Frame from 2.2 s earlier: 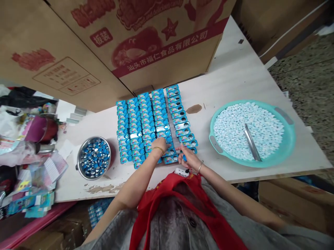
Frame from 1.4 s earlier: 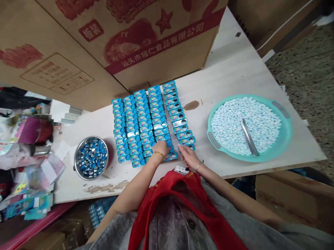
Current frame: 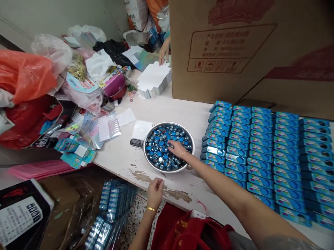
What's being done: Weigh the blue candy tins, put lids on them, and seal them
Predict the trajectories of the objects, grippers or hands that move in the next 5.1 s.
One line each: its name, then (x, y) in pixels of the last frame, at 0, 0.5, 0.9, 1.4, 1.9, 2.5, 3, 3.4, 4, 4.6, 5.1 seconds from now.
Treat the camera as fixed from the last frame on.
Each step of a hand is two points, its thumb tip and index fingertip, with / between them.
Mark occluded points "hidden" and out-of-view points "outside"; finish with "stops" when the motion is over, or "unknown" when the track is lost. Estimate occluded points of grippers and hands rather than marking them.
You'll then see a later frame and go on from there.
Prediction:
handful of blue lids: (171, 145) (223, 167) (318, 207) outside outside outside outside outside outside outside outside
left hand: (166, 181)/(164, 186) (198, 171)/(189, 166) (330, 232)/(326, 230) (322, 209)/(323, 206) (318, 205)/(305, 202) outside outside outside outside outside outside

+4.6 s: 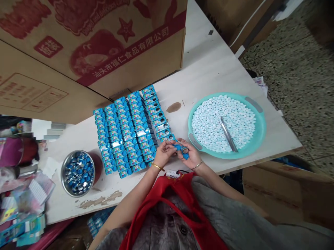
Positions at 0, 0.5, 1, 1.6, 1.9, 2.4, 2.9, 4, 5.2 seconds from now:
handful of blue lids: (183, 151) (185, 149) (178, 149) (178, 146) (174, 143) (175, 142) (166, 134) hidden hidden
left hand: (177, 148)/(173, 145) (171, 136)/(168, 137) (176, 143)/(175, 143) (167, 130)/(161, 133) (173, 140)/(174, 136) (166, 125)/(161, 127) (170, 134)/(171, 136) (163, 124)/(164, 125) (158, 121)/(155, 123)
right hand: (182, 143)/(179, 141) (184, 141)/(182, 143) (178, 136)/(176, 144) (179, 132)/(174, 141) (176, 129)/(173, 140) (172, 131)/(172, 135) (167, 124)/(168, 127) unknown

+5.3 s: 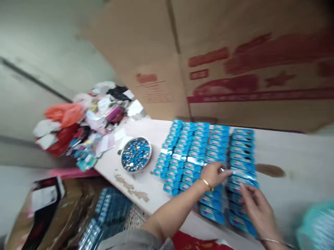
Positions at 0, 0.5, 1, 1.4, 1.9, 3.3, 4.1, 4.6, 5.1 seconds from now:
handful of blue lids: hidden hidden hidden hidden (138, 158) (280, 213) (266, 172) (281, 170) (276, 165)
left hand: (229, 172)/(224, 170) (134, 195)/(135, 197) (130, 191)/(130, 194) (130, 191)/(130, 195) (132, 188)/(132, 193) (242, 153)/(242, 154) (283, 165)/(263, 163) (248, 142)/(243, 143) (264, 148)/(256, 149)
right hand: (238, 186)/(237, 187) (135, 169)/(135, 160) (139, 162)/(140, 163) (135, 163)/(138, 162) (135, 158)/(136, 158) (279, 192)/(265, 192) (264, 167)/(257, 166) (285, 157)/(271, 161) (282, 148)/(267, 159)

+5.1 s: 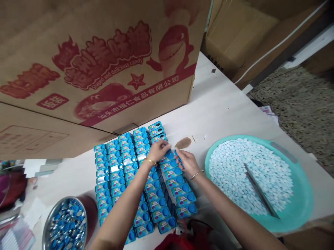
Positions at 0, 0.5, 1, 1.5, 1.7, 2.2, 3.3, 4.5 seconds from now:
handful of blue lids: (180, 162) (173, 150) (178, 152) (174, 147) (173, 142) (172, 144) (172, 143) outside
left hand: (171, 146)/(169, 147) (168, 142)/(168, 144) (163, 137)/(158, 138) (173, 141)/(173, 142) (164, 131)/(165, 133) (157, 128)/(158, 129) (159, 127)/(157, 127) outside
right hand: (175, 147)/(176, 157) (170, 140)/(171, 150) (177, 140)/(170, 146) (174, 133)/(170, 146) (174, 129)/(168, 140) (171, 132)/(168, 140) (169, 128)/(164, 136) outside

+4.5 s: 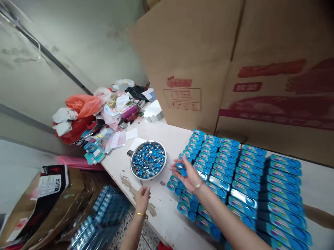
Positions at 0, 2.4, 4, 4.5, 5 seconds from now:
holographic seal sticker sheet with white backing: (117, 140) (97, 137) hidden outside outside
translucent iridescent sheet: hidden (117, 158) hidden (132, 205) (136, 176)
left hand: (152, 185)/(150, 190) (93, 138)/(92, 139) unknown

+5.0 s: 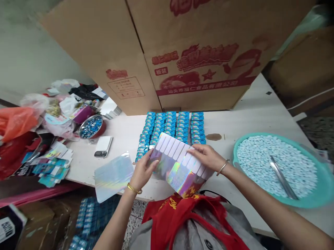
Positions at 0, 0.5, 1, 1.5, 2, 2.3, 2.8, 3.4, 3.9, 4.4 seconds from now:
holographic seal sticker sheet with white backing: (178, 164) (177, 152) (163, 133) (165, 156) (178, 153) (180, 144) (180, 138) (180, 137) (181, 137) (177, 142)
left hand: (157, 159)/(154, 149) (165, 149)/(163, 149) (168, 136)/(166, 139) (159, 122)/(152, 127) (171, 131)/(168, 125) (185, 126)/(183, 131) (192, 123)/(194, 124) (189, 119)/(190, 120) (189, 123)/(195, 116) (187, 112)/(182, 101)
right hand: (187, 150)/(195, 157) (178, 155)/(181, 132) (163, 149)/(163, 126) (174, 138)/(182, 144) (187, 133)/(193, 136) (192, 123)/(194, 129) (194, 120)/(195, 127) (196, 120)/(196, 126) (194, 120)/(193, 125) (191, 126)/(189, 131)

